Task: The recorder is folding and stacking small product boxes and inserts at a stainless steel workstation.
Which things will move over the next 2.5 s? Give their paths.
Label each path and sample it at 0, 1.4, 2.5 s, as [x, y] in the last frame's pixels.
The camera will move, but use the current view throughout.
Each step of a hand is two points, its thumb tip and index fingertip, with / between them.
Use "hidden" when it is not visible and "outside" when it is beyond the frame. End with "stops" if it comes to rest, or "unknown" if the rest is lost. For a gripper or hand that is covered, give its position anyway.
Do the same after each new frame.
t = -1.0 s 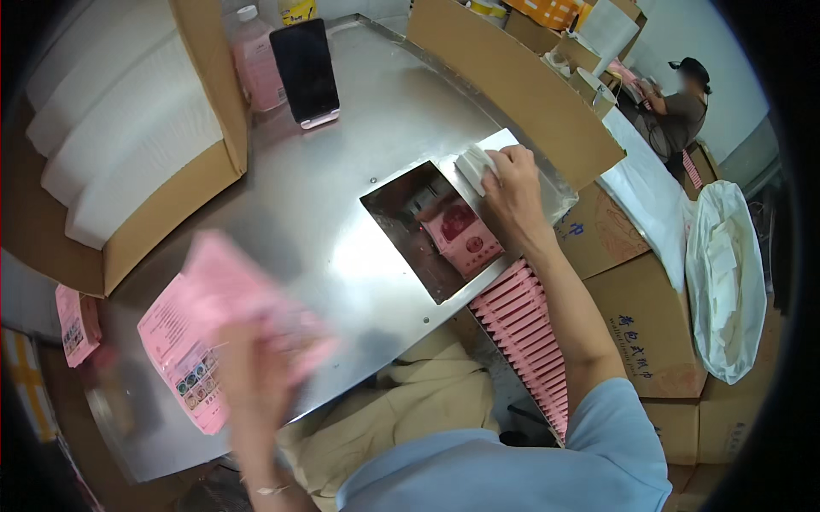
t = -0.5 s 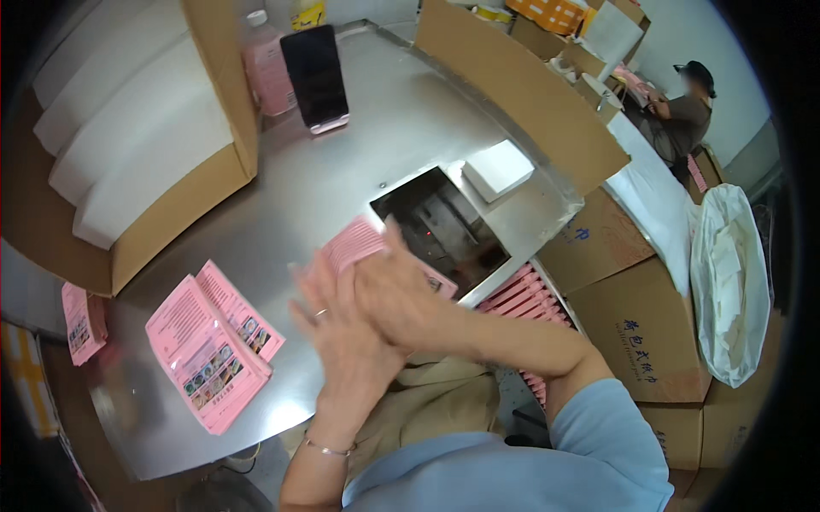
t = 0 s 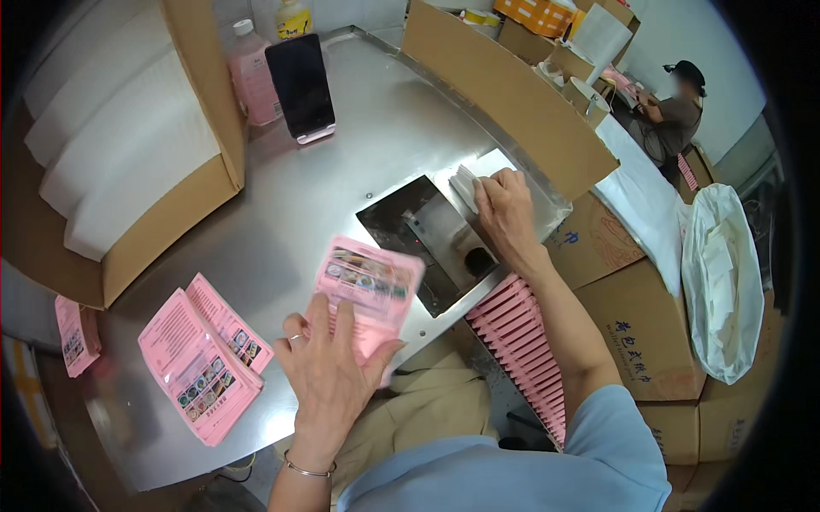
pink printed tissue wrapper: [197, 365] [197, 361] [347, 273]
left hand: [378, 336]/[348, 308] [206, 392]/[196, 377] [381, 343]/[347, 290]
right hand: [474, 191]/[478, 189] [448, 217]/[455, 212] [356, 308]/[350, 294]

